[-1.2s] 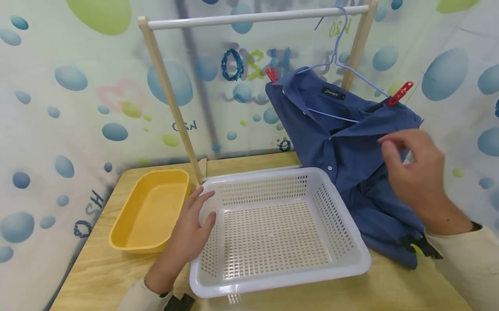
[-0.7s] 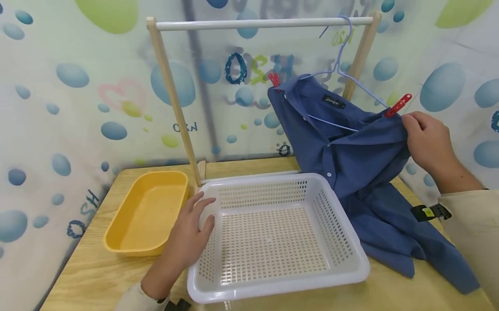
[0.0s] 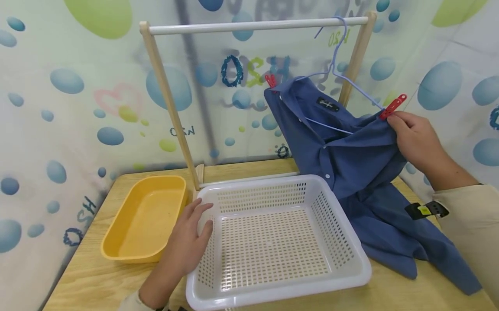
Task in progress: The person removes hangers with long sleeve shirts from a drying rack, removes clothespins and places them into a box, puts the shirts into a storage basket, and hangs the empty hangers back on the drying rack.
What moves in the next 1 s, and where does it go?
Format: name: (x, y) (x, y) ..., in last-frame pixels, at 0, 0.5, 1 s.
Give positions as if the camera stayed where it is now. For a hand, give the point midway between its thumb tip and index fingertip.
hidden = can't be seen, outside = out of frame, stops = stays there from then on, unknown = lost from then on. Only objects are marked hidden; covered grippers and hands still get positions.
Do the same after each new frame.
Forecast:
light blue wire hanger: (332, 71) (332, 71) (339, 61)
red clothespin: (393, 107) (395, 106) (410, 93)
right hand: (384, 115) (386, 118) (395, 110)

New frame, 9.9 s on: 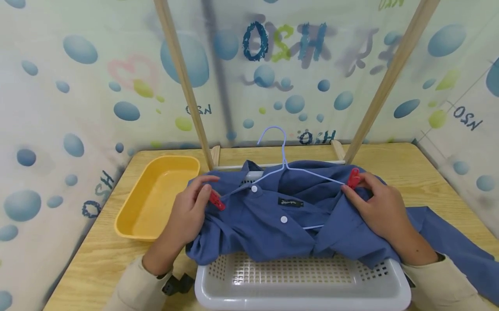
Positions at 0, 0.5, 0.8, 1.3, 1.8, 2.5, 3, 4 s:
left hand: (210, 181) (206, 190) (206, 195) (204, 195) (208, 194) stops

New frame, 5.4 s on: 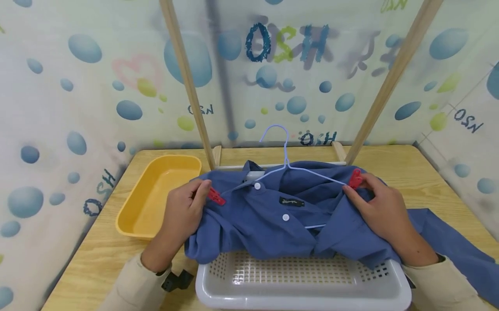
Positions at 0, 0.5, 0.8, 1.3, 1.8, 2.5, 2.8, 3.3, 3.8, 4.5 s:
red clothespin: (216, 197) (214, 194) (213, 194) (213, 193) (211, 191) (177, 181) (167, 182) (169, 201) (172, 224) (171, 224)
left hand: (206, 188) (203, 187) (203, 187) (204, 187) (202, 184) (172, 177) (167, 184) (169, 210) (169, 216) (170, 218)

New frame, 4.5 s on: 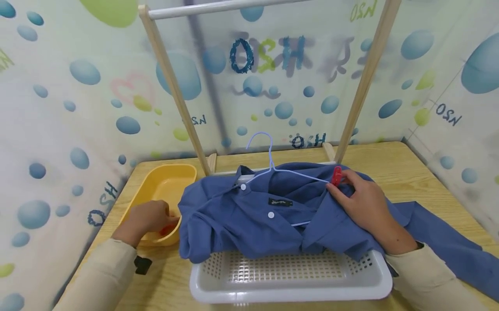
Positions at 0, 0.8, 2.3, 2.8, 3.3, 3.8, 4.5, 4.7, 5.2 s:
red clothespin: (338, 176) (338, 176) (328, 179) (328, 178) (326, 178) (325, 178) (325, 177) (324, 175) (325, 161)
left hand: (167, 223) (264, 159) (326, 171) (326, 172) (323, 172) (322, 170) (322, 169) (321, 166) (322, 155)

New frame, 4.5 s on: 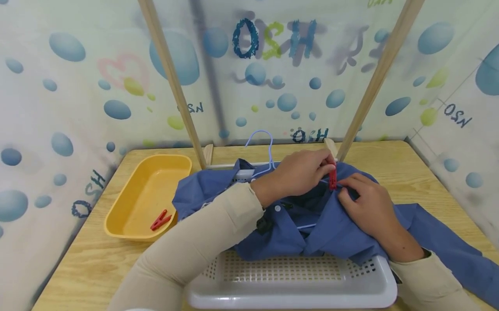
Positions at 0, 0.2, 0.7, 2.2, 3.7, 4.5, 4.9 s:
red clothespin: (333, 176) (333, 174) (336, 160) (154, 179) (154, 213) stops
left hand: (330, 168) (329, 164) (331, 152) (153, 180) (157, 190) (222, 189) (230, 197)

